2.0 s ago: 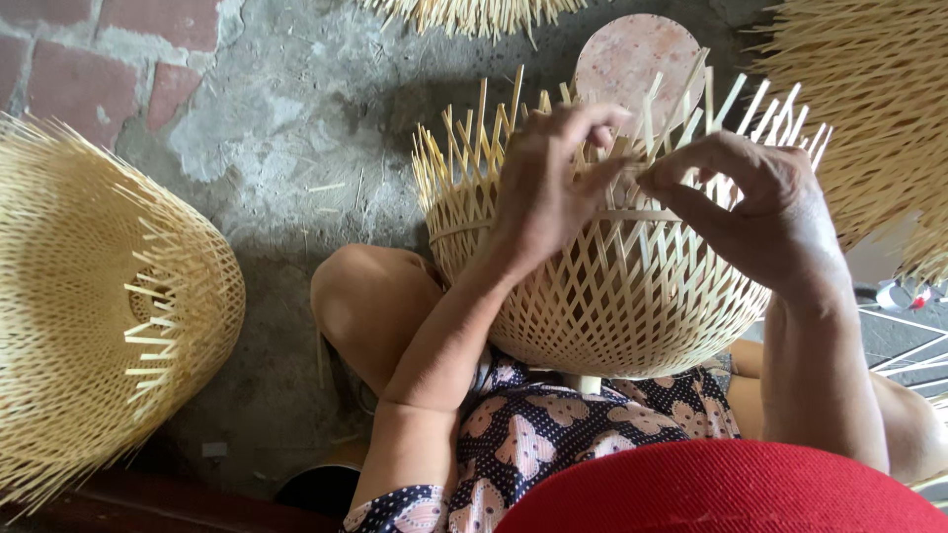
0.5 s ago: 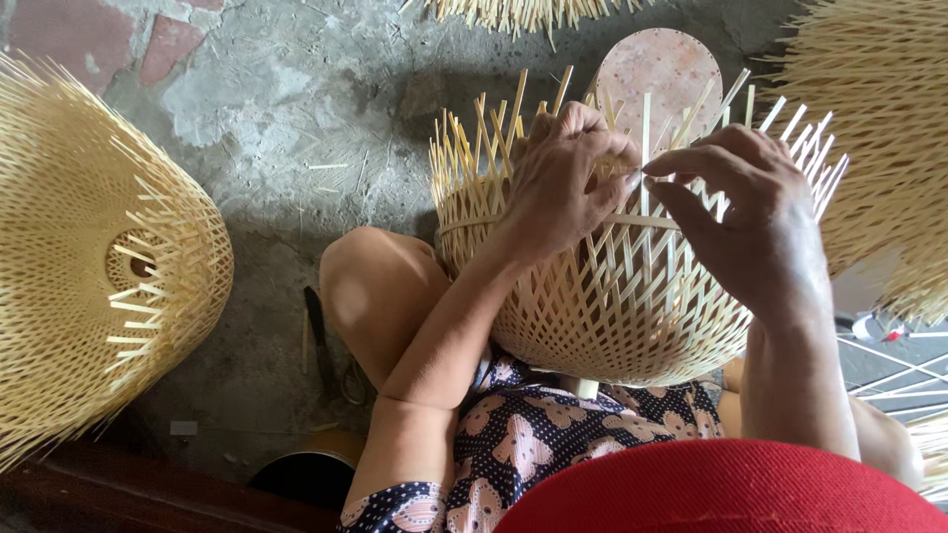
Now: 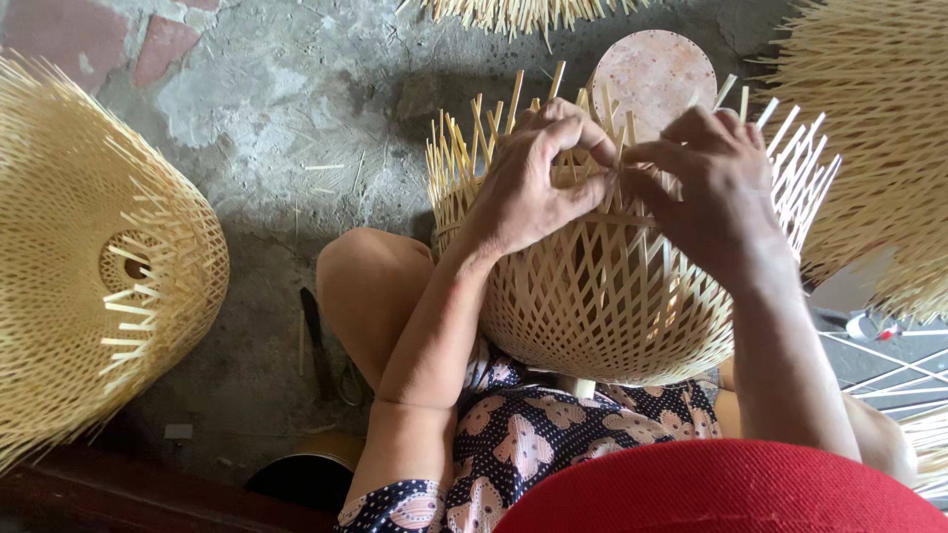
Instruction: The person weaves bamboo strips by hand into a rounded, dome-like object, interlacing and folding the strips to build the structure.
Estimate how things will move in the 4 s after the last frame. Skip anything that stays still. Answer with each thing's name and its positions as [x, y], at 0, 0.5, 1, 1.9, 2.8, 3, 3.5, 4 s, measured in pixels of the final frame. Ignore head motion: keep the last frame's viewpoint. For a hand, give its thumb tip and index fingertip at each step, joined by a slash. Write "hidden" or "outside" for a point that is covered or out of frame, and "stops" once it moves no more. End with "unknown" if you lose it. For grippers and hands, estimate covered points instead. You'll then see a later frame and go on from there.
left hand: [611, 185]/[605, 165] [620, 164]/[608, 138] [613, 159]/[607, 138] [598, 161]/[588, 146] [594, 173]/[587, 152] [589, 181]/[597, 152] [406, 108]/[392, 102] [464, 159]/[462, 161]
right hand: [624, 179]/[634, 163] [641, 188]/[653, 183] [645, 159]/[663, 156] [613, 167]/[624, 160] [606, 181]/[615, 164] [610, 178]/[626, 164] [692, 254]/[782, 207] [844, 271]/[826, 228]

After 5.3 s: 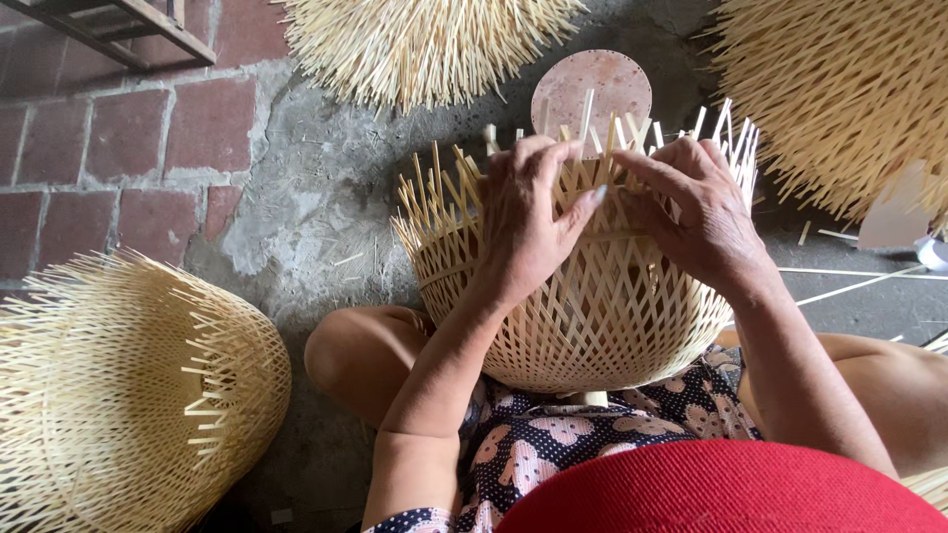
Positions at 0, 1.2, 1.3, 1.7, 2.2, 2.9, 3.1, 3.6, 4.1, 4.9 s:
dome-shaped woven bamboo basket with a horizontal band: [581, 266] [577, 266] [579, 266] [571, 263] [568, 263] [562, 259] [565, 259] [563, 262] [548, 245] [551, 252]
left hand: [609, 198]/[586, 158] [577, 198]/[576, 179] [561, 180]/[554, 157] [574, 184]/[564, 129] [582, 181]/[579, 124] [579, 179]/[575, 169] [576, 176]/[567, 168] [592, 192]/[571, 156] [522, 216]/[504, 190] [520, 236]/[509, 218]
right hand: [624, 208]/[621, 157] [613, 203]/[618, 194] [610, 200]/[618, 198] [609, 197]/[616, 196] [610, 197]/[620, 194] [592, 197]/[597, 187] [596, 194]/[594, 183] [600, 203]/[603, 194] [655, 307]/[659, 275] [611, 307]/[610, 276]

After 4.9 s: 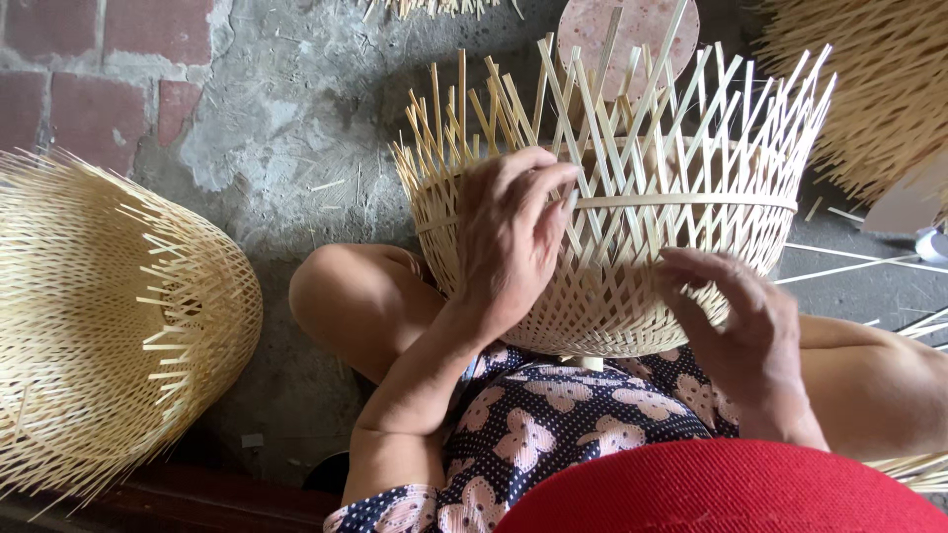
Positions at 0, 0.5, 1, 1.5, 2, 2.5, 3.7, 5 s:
left hand: [567, 195]/[559, 172] [587, 201]/[570, 186] [576, 186]/[564, 179] [578, 171]/[567, 165] [608, 154]/[598, 141] [612, 153]/[609, 137] [620, 179]/[604, 173] [570, 170]/[557, 157]
right hand: [659, 285]/[667, 252] [690, 191]/[696, 191] [691, 178]/[699, 184] [705, 174]/[712, 178] [632, 133]/[656, 99] [629, 152]/[631, 117] [621, 159]/[623, 152] [658, 169]/[667, 161]

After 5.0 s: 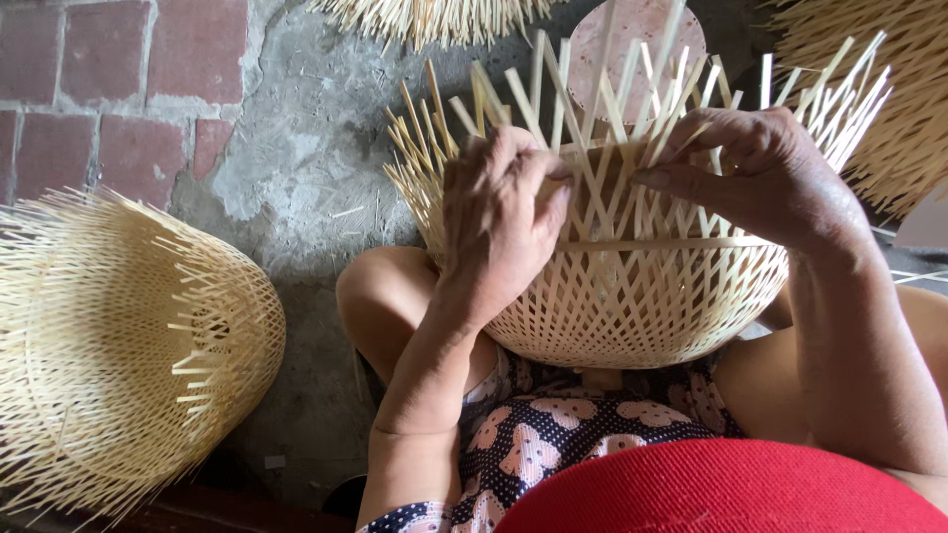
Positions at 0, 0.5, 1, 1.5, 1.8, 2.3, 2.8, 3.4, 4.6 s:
left hand: [568, 186]/[552, 174] [602, 187]/[584, 161] [606, 196]/[595, 186] [625, 203]/[614, 192] [613, 192]/[612, 161] [616, 195]/[616, 163] [624, 190]/[598, 135] [621, 190]/[609, 162] [593, 180]/[592, 153]
right hand: [651, 182]/[660, 174] [648, 180]/[651, 173] [651, 179]/[651, 171] [651, 165]/[646, 159] [650, 143]/[656, 142] [627, 154]/[633, 138] [655, 167]/[655, 158] [627, 156]/[638, 157] [626, 205]/[621, 197]

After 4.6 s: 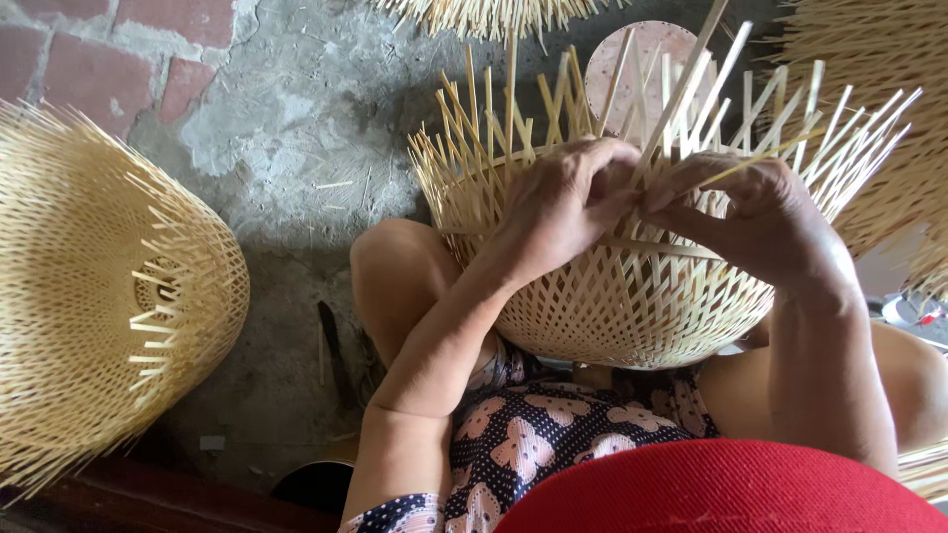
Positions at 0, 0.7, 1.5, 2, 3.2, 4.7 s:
dome-shaped woven bamboo basket with a horizontal band: [630, 237] [620, 237] [622, 240] [623, 240] [629, 242] [657, 252]
left hand: [618, 185]/[621, 158] [606, 180]/[598, 161] [590, 155]/[600, 110] [588, 148]/[588, 97] [585, 163]/[598, 122] [666, 217]/[614, 153]
right hand: [654, 212]/[653, 204] [645, 170]/[647, 157] [641, 166]/[647, 156] [631, 173]/[644, 148] [714, 189]/[751, 148] [841, 241]/[875, 203]

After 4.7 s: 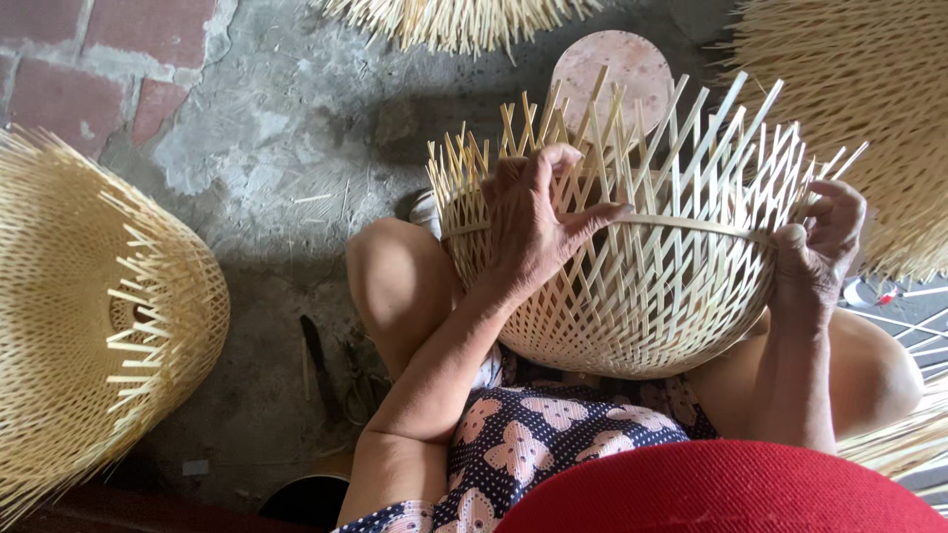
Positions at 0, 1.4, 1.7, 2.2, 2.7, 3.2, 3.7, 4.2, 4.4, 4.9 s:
left hand: [623, 215]/[571, 156] [613, 206]/[569, 139] [610, 203]/[568, 133] [612, 209]/[569, 126] [609, 195]/[568, 142] [613, 194]/[572, 137] [653, 364]/[612, 229] [629, 335]/[610, 230] [623, 330]/[585, 218] [543, 223]/[522, 182]
right hand: [786, 230]/[816, 193] [643, 258]/[654, 265] [667, 257]/[669, 255] [682, 217]/[760, 154] [707, 209]/[748, 156] [716, 208]/[742, 166] [702, 222]/[734, 181] [716, 223]/[746, 187] [716, 220]/[745, 186] [725, 225]/[753, 189]

